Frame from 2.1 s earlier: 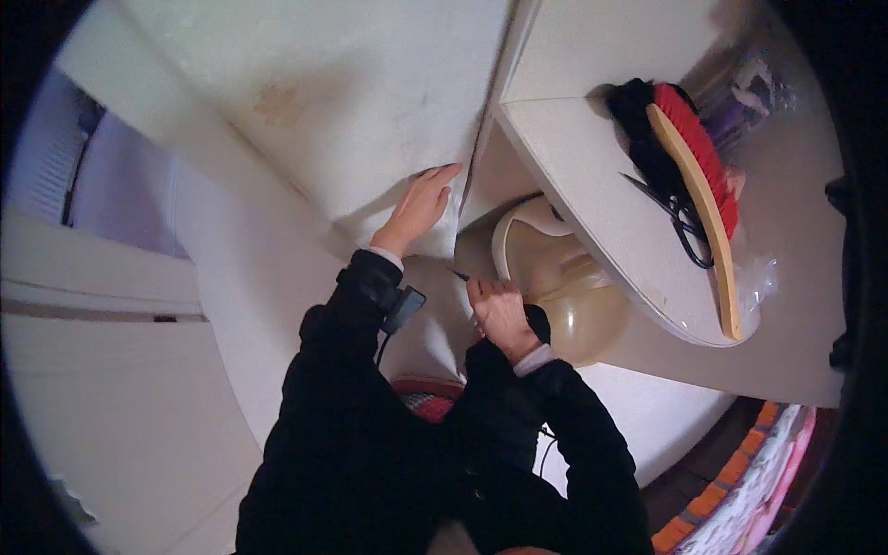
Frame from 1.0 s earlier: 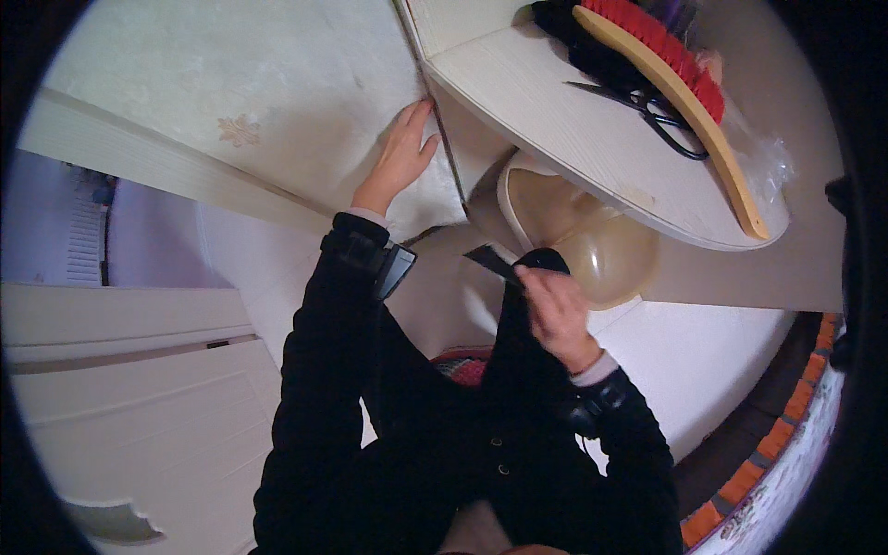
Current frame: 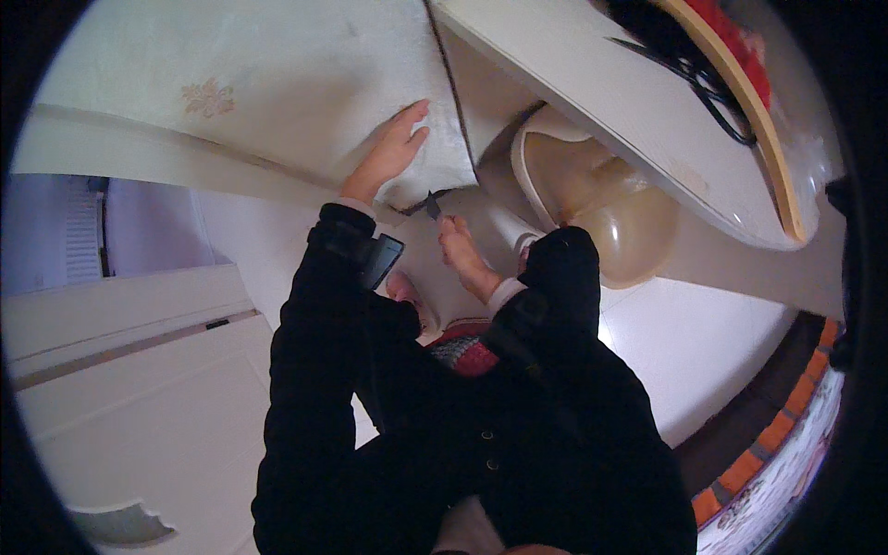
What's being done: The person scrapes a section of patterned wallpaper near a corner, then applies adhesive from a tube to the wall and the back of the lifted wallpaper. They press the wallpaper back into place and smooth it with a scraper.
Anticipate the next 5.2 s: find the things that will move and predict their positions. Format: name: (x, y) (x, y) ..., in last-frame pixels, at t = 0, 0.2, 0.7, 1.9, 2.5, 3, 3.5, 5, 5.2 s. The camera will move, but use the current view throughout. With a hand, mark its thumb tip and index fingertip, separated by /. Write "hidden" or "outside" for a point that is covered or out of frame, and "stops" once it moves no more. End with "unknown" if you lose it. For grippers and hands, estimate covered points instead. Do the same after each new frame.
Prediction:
black plastic scraper: (434, 208) (422, 204) (562, 238) (412, 18) (398, 62) (424, 87) (416, 110) (452, 114) (449, 116)
left hand: (425, 131)/(426, 102) (432, 130)/(432, 103) (459, 153)/(460, 125) (460, 149)/(453, 118) (460, 157)/(454, 127) (458, 160)/(452, 130) (463, 159)/(458, 129) (478, 166)/(472, 137) (449, 176)/(446, 147)
right hand: (440, 215)/(438, 223) (427, 209)/(419, 224) (562, 267)/(558, 236) (402, 43)/(399, 54) (396, 72)/(401, 87) (409, 110)/(416, 113) (417, 122)/(447, 107) (464, 129)/(459, 116) (442, 119)/(437, 126)

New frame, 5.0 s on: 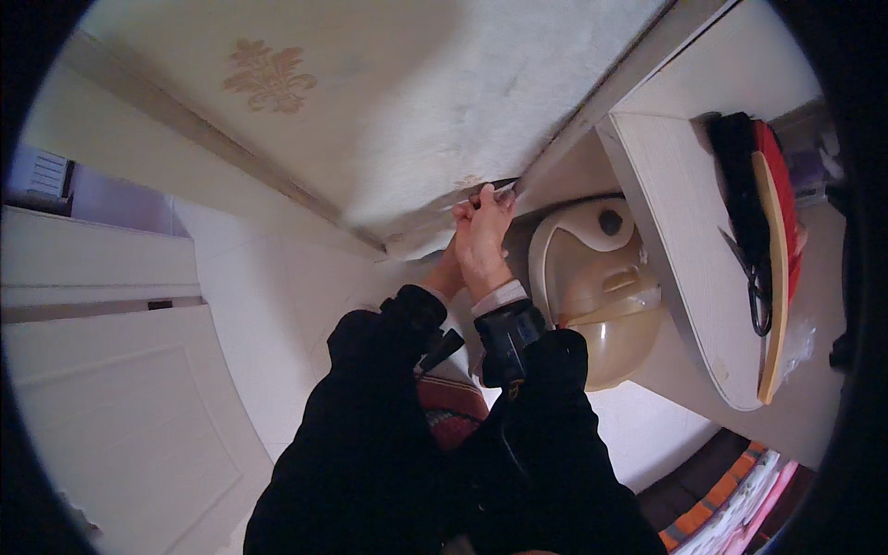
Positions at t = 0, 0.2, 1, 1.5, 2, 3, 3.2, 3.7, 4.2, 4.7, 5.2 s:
black plastic scraper: (499, 185) (497, 187) (443, 179) (494, 195) (494, 167) (507, 158) (522, 179) (500, 189) (522, 194) (532, 176) (524, 181)
left hand: (505, 247)/(510, 216) (471, 246)/(477, 213) (469, 235)/(492, 202) (487, 239)/(500, 208) (492, 251)/(501, 202) (470, 232)/(475, 189) (460, 236)/(464, 199) (453, 225)/(455, 196) (488, 226)/(502, 186) (499, 229)/(507, 188) (495, 246)/(500, 209)
right hand: (510, 207)/(503, 187) (490, 187)/(479, 191) (441, 198)/(424, 201) (497, 225)/(503, 195) (517, 198)/(478, 161) (516, 186)/(498, 154) (533, 202)/(516, 167) (520, 210)/(495, 184) (532, 217)/(518, 190) (536, 197)/(534, 179) (534, 206)/(534, 198)

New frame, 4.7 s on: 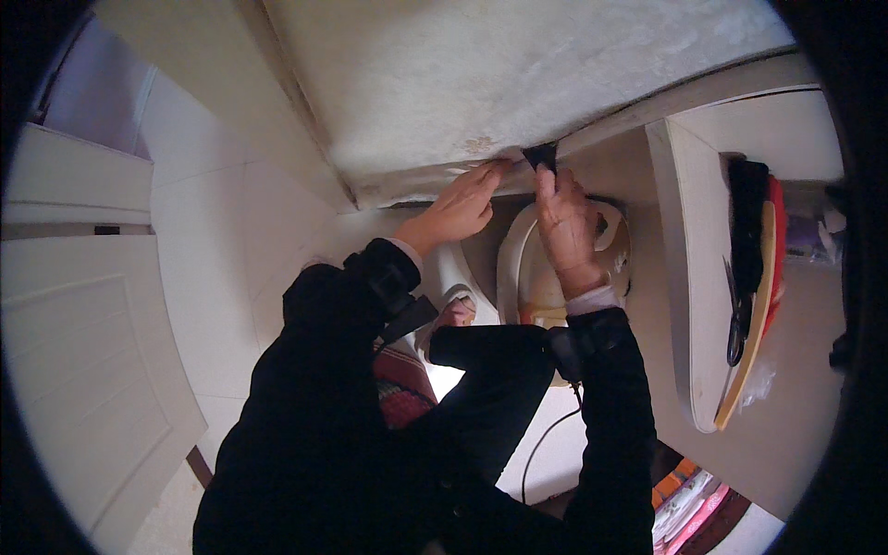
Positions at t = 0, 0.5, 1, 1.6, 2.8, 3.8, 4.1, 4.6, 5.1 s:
black plastic scraper: (542, 158) (528, 161) (496, 174) (484, 165) (507, 171) (561, 145) (560, 164) (578, 121) (667, 91)
left hand: (489, 204)/(508, 164) (481, 220)/(496, 184) (447, 214)/(460, 178) (454, 221)/(471, 184) (472, 207)/(487, 173) (473, 210)/(490, 173) (474, 210)/(492, 177) (474, 209)/(490, 177) (475, 216)/(489, 175)
right hand: (540, 180)/(544, 162) (532, 189)/(534, 181) (499, 201)/(497, 177) (492, 195)/(482, 166) (506, 198)/(507, 188) (555, 180)/(558, 171) (546, 182)/(564, 162) (552, 133)/(581, 124) (635, 122)/(660, 116)

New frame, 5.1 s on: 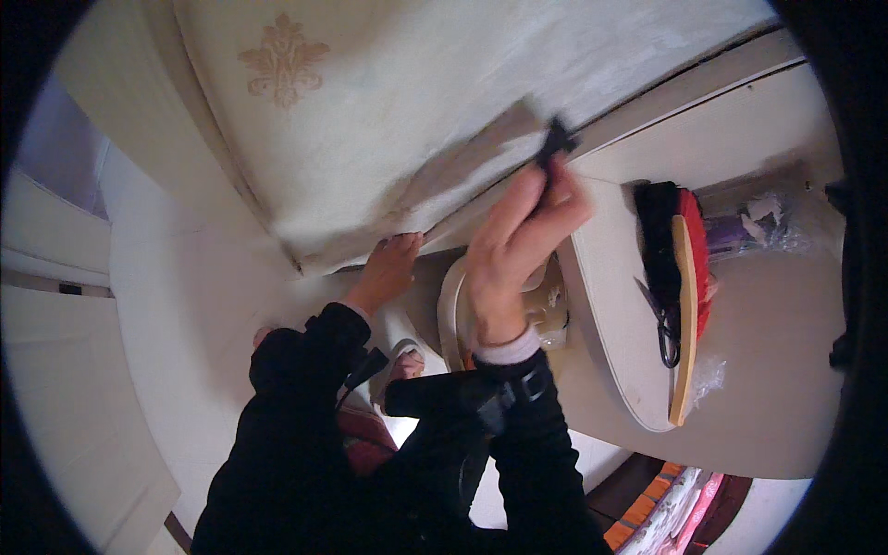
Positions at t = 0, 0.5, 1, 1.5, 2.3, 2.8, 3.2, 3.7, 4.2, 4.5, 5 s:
black plastic scraper: (554, 144) (508, 163) (421, 234) (416, 246) (414, 246) (412, 237) (428, 239) (431, 232) (363, 238) (417, 232) (433, 240)
left hand: (410, 274)/(419, 235) (410, 278)/(420, 235) (406, 268)/(412, 249) (383, 269)/(385, 238) (386, 276)/(394, 242) (357, 278)/(366, 245) (388, 273)/(404, 238) (395, 275)/(410, 238) (415, 273)/(412, 244) (396, 280)/(403, 251) (412, 276)/(421, 249)
right hand: (524, 179)/(549, 167) (480, 175)/(514, 167) (408, 246)/(423, 235) (408, 263)/(416, 250) (406, 271)/(410, 247) (421, 262)/(411, 235) (430, 261)/(425, 237) (433, 259)/(431, 236) (382, 263)/(369, 242) (419, 251)/(420, 243) (432, 261)/(434, 255)

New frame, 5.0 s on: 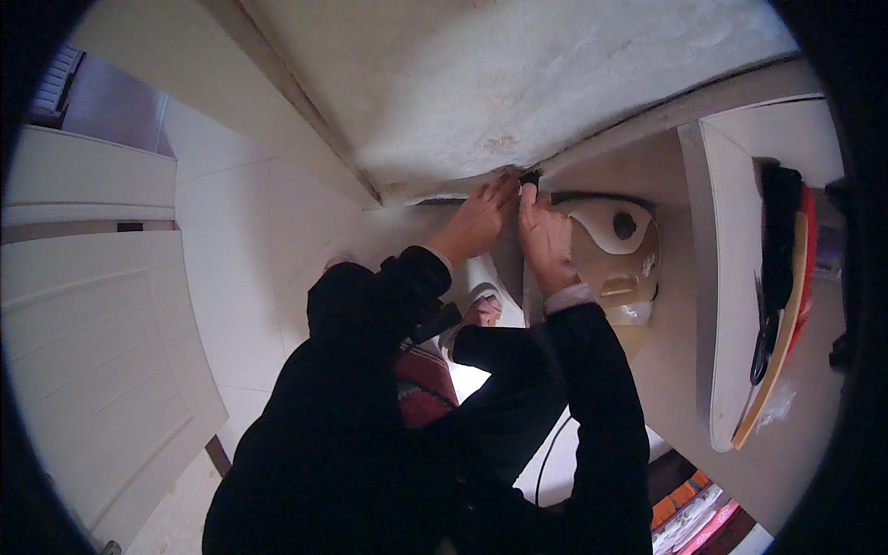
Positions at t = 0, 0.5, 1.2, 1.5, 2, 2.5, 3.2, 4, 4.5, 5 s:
black plastic scraper: (530, 180) (548, 234) (519, 296) (493, 269) (525, 285) (470, 281) (723, 349) stops
left hand: (503, 218)/(516, 189) (481, 262)/(487, 234) (403, 262)/(407, 226) (404, 283)/(412, 250) (428, 409)/(450, 393) (432, 411)/(449, 393) (365, 309)/(377, 291) (490, 343)/(491, 299) (615, 335)/(572, 262) unknown
right hand: (527, 204)/(530, 197) (540, 257)/(555, 230) (517, 306)/(525, 297) (497, 279)/(495, 270) (521, 303)/(515, 300) (478, 297)/(480, 288) (709, 371)/(732, 350) unknown

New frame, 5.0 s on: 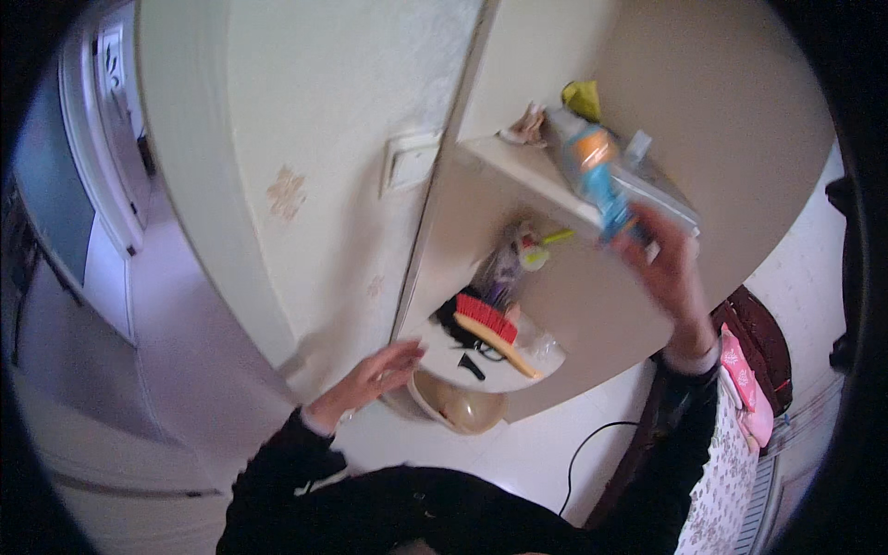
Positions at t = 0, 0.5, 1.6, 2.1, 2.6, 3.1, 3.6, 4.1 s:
blue and orange adhesive tube: (602, 185) (378, 353) (448, 355) (465, 357) (499, 334) (489, 315) (443, 332) (424, 385)
left hand: (410, 373)/(416, 343) (351, 330)/(377, 320) (458, 333)/(470, 335) (480, 322)/(491, 321) (505, 360)/(505, 342) (504, 349)/(501, 344) (441, 361)/(433, 329) (415, 393)/(422, 369)
right hand: (609, 248)/(611, 214) (422, 381)/(422, 379) (438, 334)/(453, 318) (458, 315)/(447, 311) (508, 259)/(477, 296) (503, 212)/(487, 268) (456, 318)/(444, 313) (430, 389)/(432, 374)

